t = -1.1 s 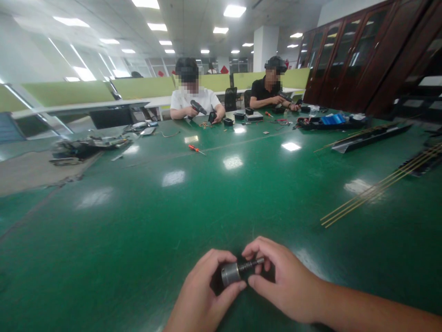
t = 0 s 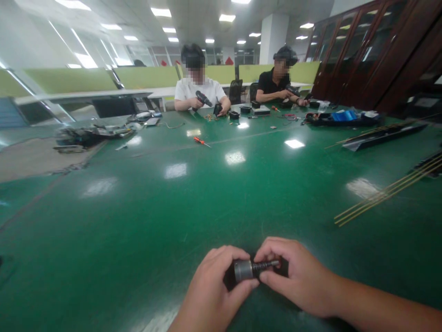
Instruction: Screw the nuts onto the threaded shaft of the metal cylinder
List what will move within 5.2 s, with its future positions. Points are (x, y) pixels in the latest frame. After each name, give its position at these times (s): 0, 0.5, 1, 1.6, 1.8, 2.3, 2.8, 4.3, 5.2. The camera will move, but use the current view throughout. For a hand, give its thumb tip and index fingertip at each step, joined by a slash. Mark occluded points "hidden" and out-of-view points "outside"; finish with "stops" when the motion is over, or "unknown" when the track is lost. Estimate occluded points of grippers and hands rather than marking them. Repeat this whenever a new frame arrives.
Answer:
metal cylinder with threaded shaft: (249, 269) (249, 269) (247, 269) (247, 269) (247, 270) (247, 270) (247, 269) (240, 266) (230, 254)
small metal coil spring: (263, 266) (264, 267) (263, 265) (263, 265) (264, 266) (265, 265) (267, 265) (265, 262) (290, 235)
left hand: (250, 281)/(251, 266) (249, 282)/(250, 267) (248, 281)/(248, 264) (248, 282)/(247, 265) (248, 281)/(248, 265) (248, 282)/(247, 265) (248, 281)/(247, 264) (247, 274)/(244, 263) (237, 257)/(231, 250)
right hand: (266, 277)/(258, 273) (266, 276)/(260, 273) (265, 276)/(261, 272) (267, 277)/(264, 273) (266, 277)/(264, 272) (266, 277)/(266, 272) (264, 278)/(266, 272) (262, 260)/(273, 278) (292, 240)/(296, 245)

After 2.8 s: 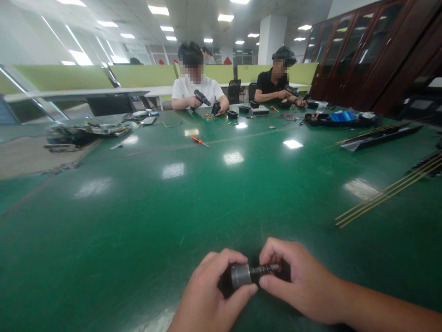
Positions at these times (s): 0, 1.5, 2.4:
metal cylinder with threaded shaft: (246, 274) (239, 270) (229, 258)
small metal coil spring: (267, 269) (265, 266) (291, 238)
left hand: (248, 286)/(246, 268) (246, 279)/(243, 267) (236, 261)/(230, 253)
right hand: (264, 283)/(266, 277) (263, 265)/(273, 283) (294, 243)/(298, 248)

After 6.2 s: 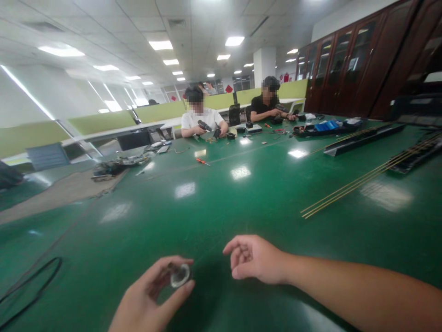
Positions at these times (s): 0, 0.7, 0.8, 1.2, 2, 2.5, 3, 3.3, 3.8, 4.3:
metal cylinder with threaded shaft: (179, 275) (227, 253) (228, 256) (229, 257) (227, 255) (227, 255) stops
left hand: (192, 283)/(185, 270) (229, 262)/(228, 249) (230, 265)/(229, 251) (230, 266)/(229, 250) (229, 264)/(228, 249) (228, 265)/(228, 250) stops
right hand: (231, 283)/(225, 258) (237, 260)/(233, 250) (238, 261)/(233, 252) (235, 266)/(233, 257) (237, 261)/(235, 256) (235, 261)/(236, 255) (237, 260)/(239, 256) (237, 260)/(240, 257) (238, 258)/(241, 255) (238, 256)/(241, 253)

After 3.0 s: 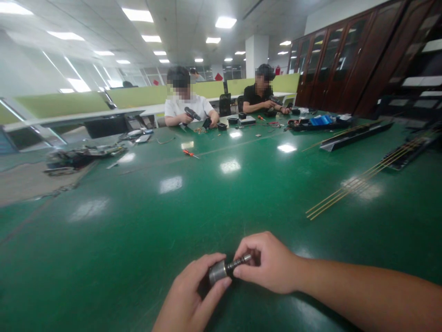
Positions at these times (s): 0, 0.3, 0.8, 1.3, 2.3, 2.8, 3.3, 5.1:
small metal coil spring: (238, 262) (238, 262) (238, 260) (241, 259) (242, 255) (245, 257) (248, 253) hidden
right hand: (236, 276)/(237, 270) (236, 276)/(239, 271) (237, 273)/(240, 269) (237, 271)/(241, 266) (239, 267)/(243, 263) (240, 268)/(246, 265) (242, 263)/(247, 261) (234, 293)/(241, 284)

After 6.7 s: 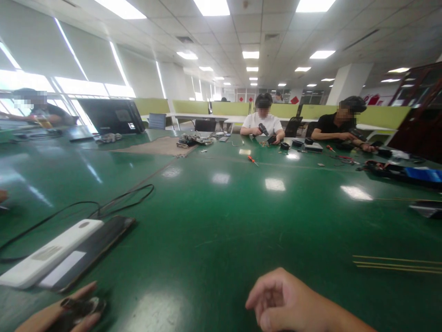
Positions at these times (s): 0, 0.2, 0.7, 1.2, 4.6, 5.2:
metal cylinder with threaded shaft: hidden hidden (249, 246) (259, 252) (259, 248) (255, 243)
right hand: outside/(249, 314) outside/(250, 314) (275, 261)/(272, 236) (278, 274)/(270, 236) (271, 258)/(270, 255) (270, 256)/(270, 254)

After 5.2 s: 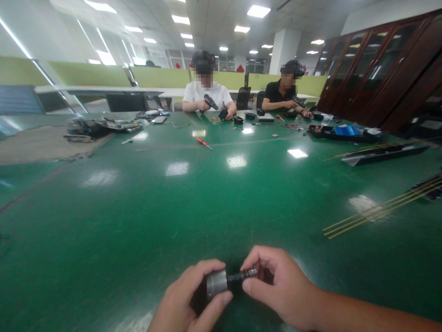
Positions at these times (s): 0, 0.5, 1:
metal cylinder with threaded shaft: (221, 279) (214, 276) (207, 272)
small metal coil spring: (248, 274) (248, 271) (254, 262)
right hand: (245, 287)/(244, 282) (244, 284)/(245, 279) (247, 271)/(251, 270)

